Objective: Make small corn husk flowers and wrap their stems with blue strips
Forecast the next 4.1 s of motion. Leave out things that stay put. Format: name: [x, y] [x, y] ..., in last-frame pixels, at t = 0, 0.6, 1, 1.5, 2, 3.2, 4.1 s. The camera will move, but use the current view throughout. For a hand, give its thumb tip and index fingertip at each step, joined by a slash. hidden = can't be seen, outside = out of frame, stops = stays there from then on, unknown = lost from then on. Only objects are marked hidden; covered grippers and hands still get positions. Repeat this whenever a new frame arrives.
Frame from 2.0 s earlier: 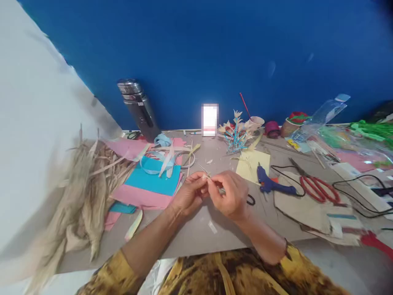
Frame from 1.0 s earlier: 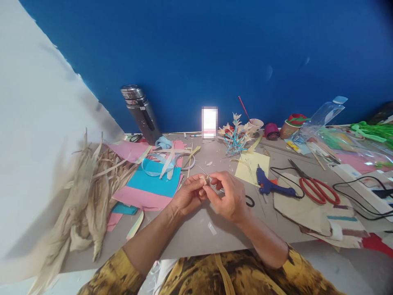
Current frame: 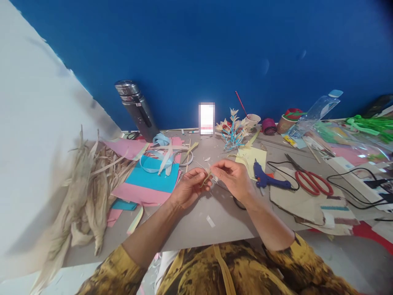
small corn husk flower: [206, 177] [206, 173] [207, 173] [207, 173] [207, 170] [204, 169] [208, 171]
right hand: [212, 169]/[211, 172] [210, 171]/[210, 174] [211, 171]/[209, 174] [211, 171]/[210, 174] [229, 165]/[227, 168] [225, 171]/[225, 175] [213, 166]/[213, 172]

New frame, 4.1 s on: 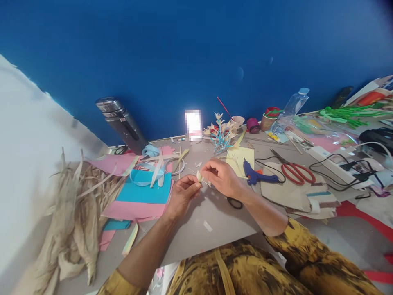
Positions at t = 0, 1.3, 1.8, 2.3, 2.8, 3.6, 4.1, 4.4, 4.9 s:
small corn husk flower: [199, 177] [192, 173] [195, 175] [198, 176] [199, 177] [193, 175] [188, 177] [186, 174] [186, 172]
left hand: [202, 184]/[198, 185] [196, 178]/[190, 180] [199, 180]/[194, 181] [199, 181]/[197, 181] [199, 181]/[198, 182] [197, 181]/[192, 182] [192, 183]/[191, 186] [190, 179]/[188, 182] [189, 177]/[186, 179]
right hand: [203, 172]/[204, 177] [213, 174]/[213, 175] [205, 176]/[203, 181] [203, 176]/[204, 181] [204, 177]/[205, 182] [213, 173]/[210, 177] [222, 171]/[221, 173] [221, 174]/[220, 176] [211, 182]/[208, 184]

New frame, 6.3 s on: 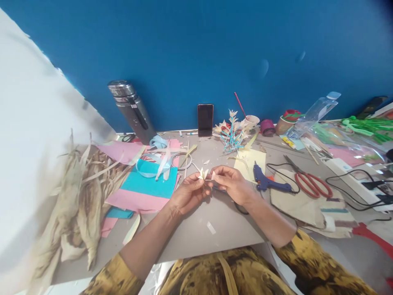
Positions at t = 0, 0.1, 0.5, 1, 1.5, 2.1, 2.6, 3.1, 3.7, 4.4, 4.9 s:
right hand: [213, 177]/[215, 177] [213, 178]/[214, 178] [211, 178]/[212, 176] [214, 177]/[214, 177] [216, 177]/[215, 176] [215, 179]/[208, 183] [215, 184]/[209, 187] [212, 180]/[209, 183] [217, 179]/[216, 184] [218, 180]/[217, 185] [215, 179]/[213, 183]

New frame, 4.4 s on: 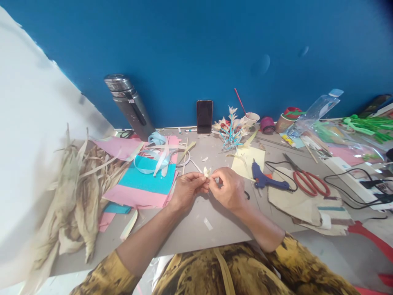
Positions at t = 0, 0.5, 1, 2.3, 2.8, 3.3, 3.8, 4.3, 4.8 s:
left hand: [209, 178]/[206, 180] [209, 177]/[206, 181] [201, 178]/[197, 183] [207, 176]/[205, 181] [207, 177]/[204, 182] [207, 174]/[201, 180] [208, 177]/[202, 179] [202, 176]/[195, 180] [201, 178]/[194, 182]
right hand: [215, 177]/[214, 182] [212, 177]/[211, 180] [213, 179]/[212, 184] [207, 180]/[211, 184] [206, 181]/[211, 183] [208, 180]/[212, 179] [212, 179]/[212, 182] [216, 179]/[215, 183] [274, 185]/[267, 175]

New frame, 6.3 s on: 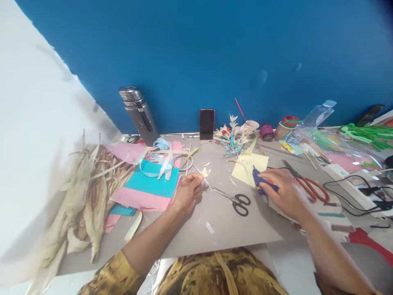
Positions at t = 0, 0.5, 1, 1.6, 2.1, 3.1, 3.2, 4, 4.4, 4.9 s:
small corn husk flower: [204, 174] [206, 175] [207, 176] [207, 176] [206, 176] [205, 174] [206, 174] [205, 182] [206, 184] [208, 181]
left hand: [205, 176]/[199, 182] [205, 176]/[202, 183] [207, 179]/[204, 182] [207, 179]/[203, 183] [205, 179]/[203, 182] [205, 178]/[202, 181] [206, 179]/[203, 181] [206, 189]/[207, 189] [208, 191]/[206, 188] [209, 187]/[206, 186]
right hand: [262, 183]/[257, 178] [210, 177]/[212, 181] [211, 178]/[212, 182] [213, 178]/[213, 178] [216, 172]/[215, 173] [205, 181]/[206, 181] [205, 181]/[207, 182] [206, 188]/[207, 189] [207, 188]/[207, 189] [210, 184]/[210, 184]

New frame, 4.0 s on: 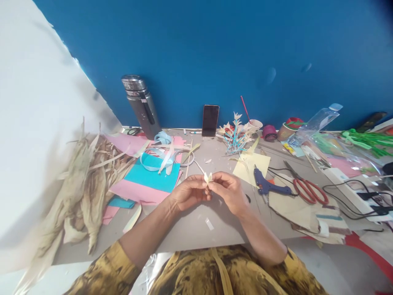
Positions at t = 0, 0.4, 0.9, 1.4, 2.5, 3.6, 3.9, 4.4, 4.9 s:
small corn husk flower: [208, 179] [209, 181] [210, 177] [206, 171] [207, 172] [208, 171] [206, 170] [207, 176] [207, 176]
left hand: [209, 185]/[209, 186] [211, 187]/[208, 185] [212, 183]/[208, 182] [209, 177]/[207, 179] [211, 177]/[207, 179] [209, 177]/[206, 182] [210, 175]/[205, 180] [209, 183]/[206, 186] [209, 182]/[207, 185]
right hand: [209, 184]/[209, 186] [210, 185]/[209, 185] [213, 181]/[213, 181] [219, 177]/[217, 178] [217, 178]/[212, 178] [216, 176]/[212, 180] [221, 175]/[217, 177] [217, 180]/[213, 183] [216, 179]/[210, 183]

